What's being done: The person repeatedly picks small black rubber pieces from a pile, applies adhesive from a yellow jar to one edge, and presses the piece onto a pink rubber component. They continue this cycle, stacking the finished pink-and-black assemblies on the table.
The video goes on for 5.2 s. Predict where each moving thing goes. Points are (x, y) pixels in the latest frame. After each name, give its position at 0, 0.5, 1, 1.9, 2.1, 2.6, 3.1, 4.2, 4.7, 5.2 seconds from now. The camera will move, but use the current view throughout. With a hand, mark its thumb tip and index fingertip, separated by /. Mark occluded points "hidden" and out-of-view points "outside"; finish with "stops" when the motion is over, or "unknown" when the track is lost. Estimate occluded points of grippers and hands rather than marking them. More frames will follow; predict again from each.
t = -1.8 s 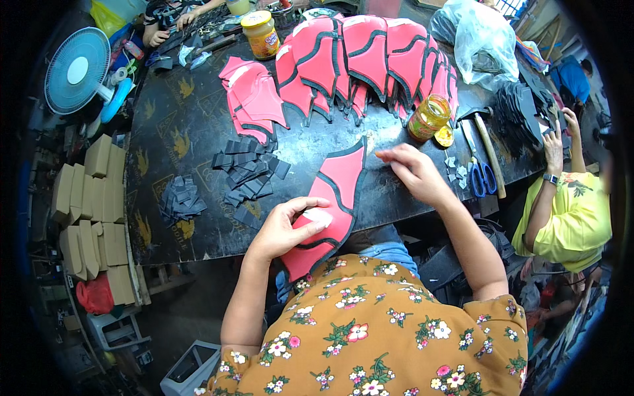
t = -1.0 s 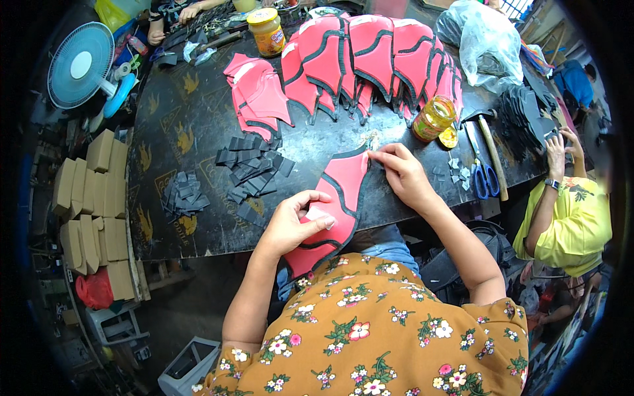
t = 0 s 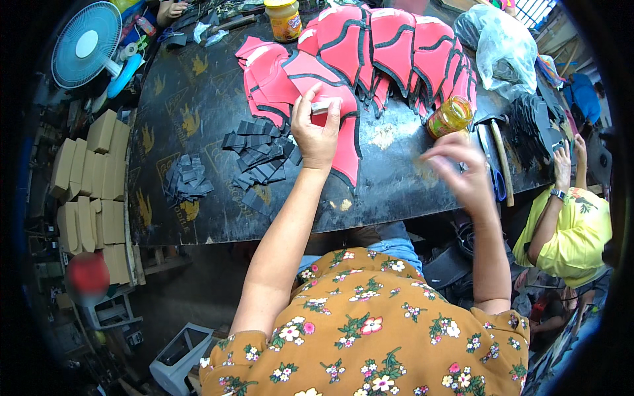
pink shoe panel with black trim: (329, 107) (330, 110) (328, 108) outside (363, 31) (393, 44) stops
pink shoe panel with black trim: (268, 78) (268, 78) (268, 78) (268, 78) (268, 78) (277, 77) (253, 75) (343, 205) (357, 129) (340, 111)
left hand: (335, 101)/(319, 86) (338, 101)/(321, 88) (335, 102)/(318, 88) (404, 209)/(407, 174) (300, 84)/(293, 78) (267, 77)/(252, 77) (202, 67)/(208, 30) (333, 209)/(337, 195) (352, 141)/(345, 111) (340, 103)/(326, 85)
right hand: (433, 167)/(429, 155) (371, 208)/(358, 199) (368, 205)/(357, 194) outside (374, 13)/outside (467, 84)/(474, 57) (446, 139)/(455, 116) (397, 178)/(382, 167) (427, 149)/(415, 138) (381, 188)/(366, 176)

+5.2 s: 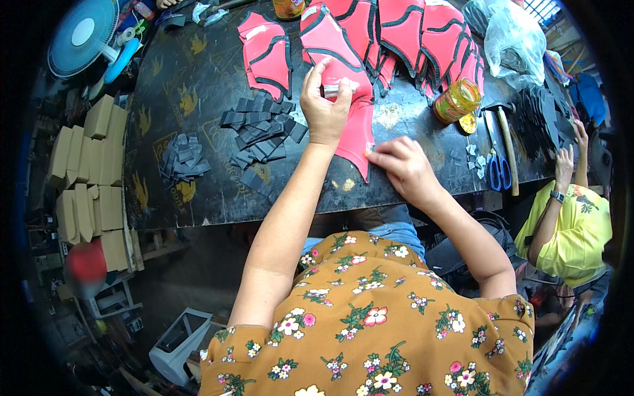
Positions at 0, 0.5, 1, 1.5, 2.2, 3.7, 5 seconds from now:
pink shoe panel with black trim: (344, 89) (344, 82) (407, 2) (403, 24) stops
pink shoe panel with black trim: (267, 55) (267, 55) (267, 55) (269, 59) (305, 104) (338, 114) (332, 80)
left hand: (344, 81)/(330, 62) (344, 80)/(328, 61) (297, 3)/outside (263, 50)/(245, 58) (263, 119)/(272, 106) (333, 143)/(323, 111) (337, 77)/(315, 60)
right hand: (385, 169)/(369, 156) (390, 172)/(373, 159) outside (478, 89)/(489, 62) (483, 111)/(494, 89) (417, 135)/(405, 118) (433, 134)/(440, 114)

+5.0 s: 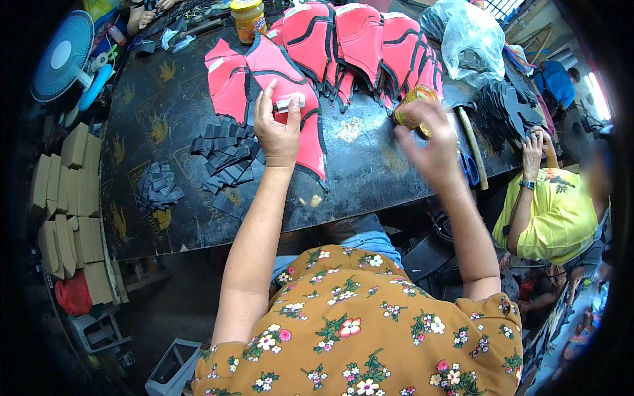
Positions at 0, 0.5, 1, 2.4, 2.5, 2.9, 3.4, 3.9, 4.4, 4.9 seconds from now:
pink shoe panel with black trim: (293, 101) (296, 102) (295, 103) (353, 36) stops
pink shoe panel with black trim: (228, 82) (228, 82) (228, 82) (231, 85) (234, 83) (216, 41) (299, 204) (300, 204) (300, 205) (298, 136)
left hand: (298, 97)/(276, 83) (299, 97)/(278, 82) (300, 97)/(278, 81) (230, 54)/(195, 55) (222, 63)/(194, 64) (168, 37)/(170, 30) (290, 196)/(302, 176) (293, 200)/(303, 188) (292, 202)/(303, 188) (290, 141)/(282, 117)
right hand: (394, 142)/(399, 122) (434, 100)/(444, 89) (341, 160)/(325, 153) (358, 171)/(351, 150) (356, 172)/(352, 149) (421, 122)/(434, 98) (440, 114)/(450, 101) (350, 142)/(335, 132) (351, 160)/(335, 149) (416, 118)/(424, 100)

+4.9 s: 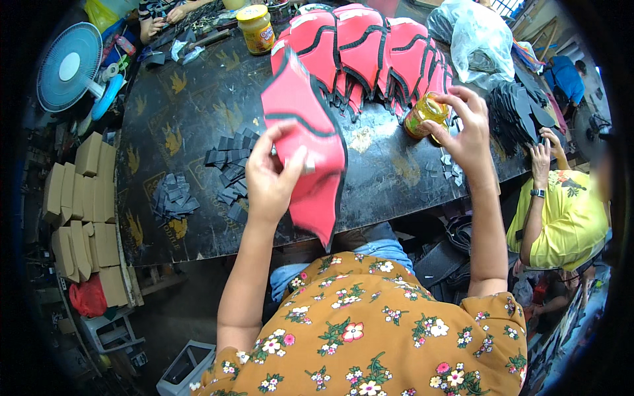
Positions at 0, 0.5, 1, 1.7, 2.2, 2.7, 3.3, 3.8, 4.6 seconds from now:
pink shoe panel with black trim: (309, 148) (302, 116) (301, 116) (302, 114) (386, 36) (403, 48) stops
left hand: (302, 153)/(293, 129) (299, 110)/(284, 95) (302, 110)/(285, 94) (299, 111)/(284, 95) outside (353, 123)/(347, 95) (432, 218)/(437, 183) (332, 200)/(335, 185) (220, 163)/(222, 146)
right hand: (427, 126)/(434, 108) (448, 115)/(457, 99) (353, 180)/(333, 168) (351, 210)/(337, 201) (381, 178)/(377, 152) (446, 173)/(467, 146) (458, 154)/(471, 123) (455, 152)/(477, 123) (419, 130)/(450, 96)

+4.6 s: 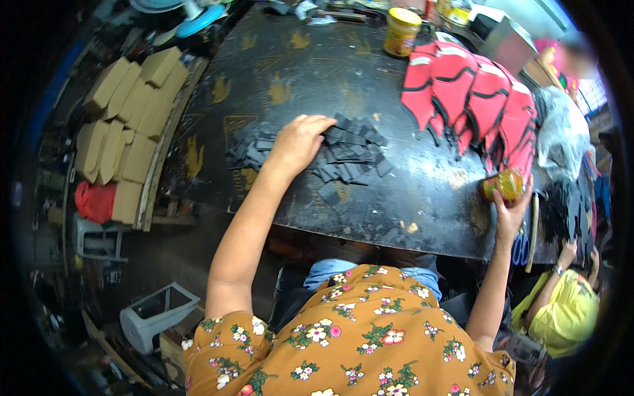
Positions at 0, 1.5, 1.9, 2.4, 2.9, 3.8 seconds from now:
small black rubber piece: hidden (454, 207) (458, 203) (459, 201) (456, 163) (462, 164)
left hand: (322, 136)/(332, 121) (430, 200)/(430, 184) (431, 197)/(435, 183) (432, 196)/(435, 181) (440, 159)/(439, 152) (331, 134)/(336, 125)
right hand: (496, 190)/(528, 174) (459, 203)/(451, 184) (457, 209)/(446, 196) (456, 213)/(451, 197) (489, 222)/(489, 208) (502, 193)/(515, 181)

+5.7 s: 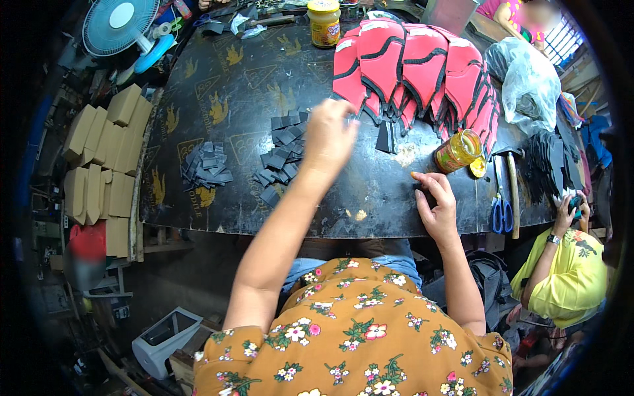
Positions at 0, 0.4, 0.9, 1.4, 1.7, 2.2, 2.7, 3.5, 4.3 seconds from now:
small black rubber piece: hidden hidden (348, 146) (394, 176) (391, 173) (379, 129) stops
small black rubber piece: hidden hidden hidden hidden hidden hidden hidden (284, 80) (386, 176)
left hand: (350, 122)/(346, 111) (279, 121)/(280, 111) (342, 149)/(341, 131) (386, 175)/(387, 160) (384, 173)/(386, 158) (373, 127)/(369, 119) (302, 114)/(303, 101) (281, 83)/(280, 79) (377, 177)/(389, 161)
right hand: (418, 193)/(415, 174) (462, 167)/(479, 144) (479, 159)/(493, 143) (417, 172)/(401, 150) (415, 190)/(396, 173) (416, 194)/(413, 175) (413, 194)/(412, 172) (474, 152)/(488, 140) (411, 178)/(395, 166)

